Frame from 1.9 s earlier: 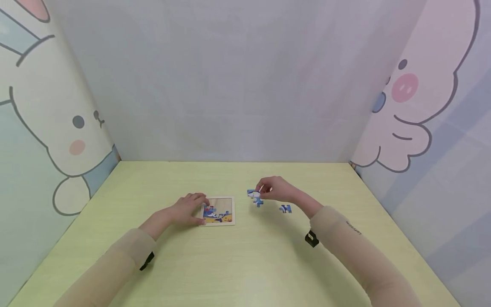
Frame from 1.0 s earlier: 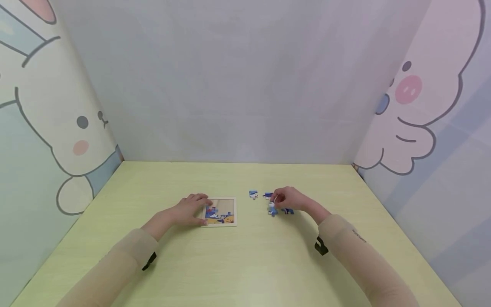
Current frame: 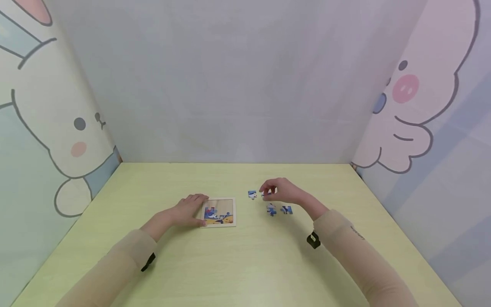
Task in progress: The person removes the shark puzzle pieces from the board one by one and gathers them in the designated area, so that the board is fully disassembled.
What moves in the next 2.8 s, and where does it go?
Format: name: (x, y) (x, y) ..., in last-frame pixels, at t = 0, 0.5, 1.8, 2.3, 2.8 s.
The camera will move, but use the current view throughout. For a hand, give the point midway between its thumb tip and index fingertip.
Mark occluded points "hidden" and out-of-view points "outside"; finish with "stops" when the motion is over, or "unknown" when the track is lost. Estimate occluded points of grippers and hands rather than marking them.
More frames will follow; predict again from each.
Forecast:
right hand: (263, 198) (249, 193) (212, 212) stops

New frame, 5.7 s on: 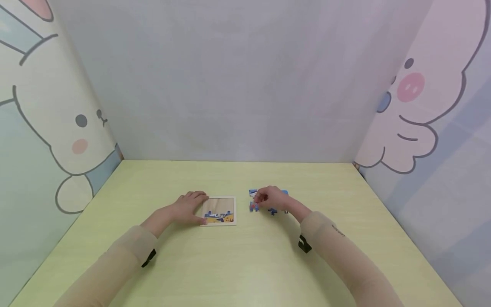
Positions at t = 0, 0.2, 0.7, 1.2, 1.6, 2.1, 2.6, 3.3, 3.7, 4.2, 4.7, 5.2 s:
orange and blue corner puzzle piece: (229, 217) (229, 217) (229, 217) (229, 217) (229, 217) (229, 217) (229, 217) (229, 217) (229, 216) (238, 209) (255, 208) (279, 210)
left hand: (206, 211) (206, 211) (206, 211) (206, 211) (206, 211) (210, 213) (211, 221) (210, 222) (210, 222) (211, 221) (211, 218) (209, 214)
right hand: (256, 207) (256, 208) (253, 203) (239, 209) (231, 216) (229, 220) (229, 220) (228, 217) (228, 213) (237, 208) (255, 206) (279, 210)

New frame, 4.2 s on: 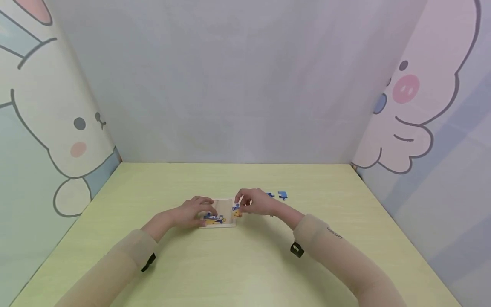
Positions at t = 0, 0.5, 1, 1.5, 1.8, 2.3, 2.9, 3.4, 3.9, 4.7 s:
orange and blue corner puzzle piece: (237, 211) (253, 210) (278, 211) (292, 218) (292, 222) (293, 224) (292, 224) (292, 224) (292, 224) hidden
right hand: (236, 210) (254, 207) (277, 210) (293, 217) (294, 221) (293, 224) (286, 217) (269, 205) (246, 201) (221, 216)

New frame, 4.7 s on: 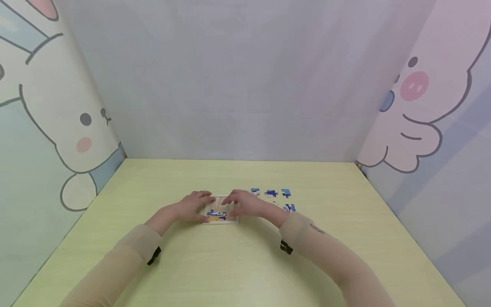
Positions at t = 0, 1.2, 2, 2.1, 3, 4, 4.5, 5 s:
navy and yellow edge puzzle piece: (222, 217) (222, 216) (222, 216) (222, 216) (221, 215) (242, 210) (265, 215) (275, 222)
right hand: (224, 212) (221, 217) (220, 216) (220, 216) (220, 216) (242, 209) (264, 215) (275, 223)

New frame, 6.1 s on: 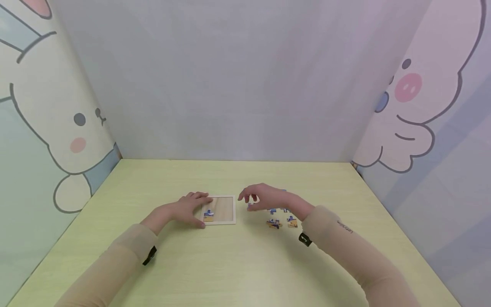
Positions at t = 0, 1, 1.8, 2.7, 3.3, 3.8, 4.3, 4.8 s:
yellow and blue corner puzzle piece: (209, 216) (209, 216) (209, 216) (210, 217) (220, 215) (237, 211) (250, 216) (256, 222)
right hand: (243, 207) (213, 217) (210, 216) (210, 214) (220, 213) (237, 210) (250, 215) (255, 222)

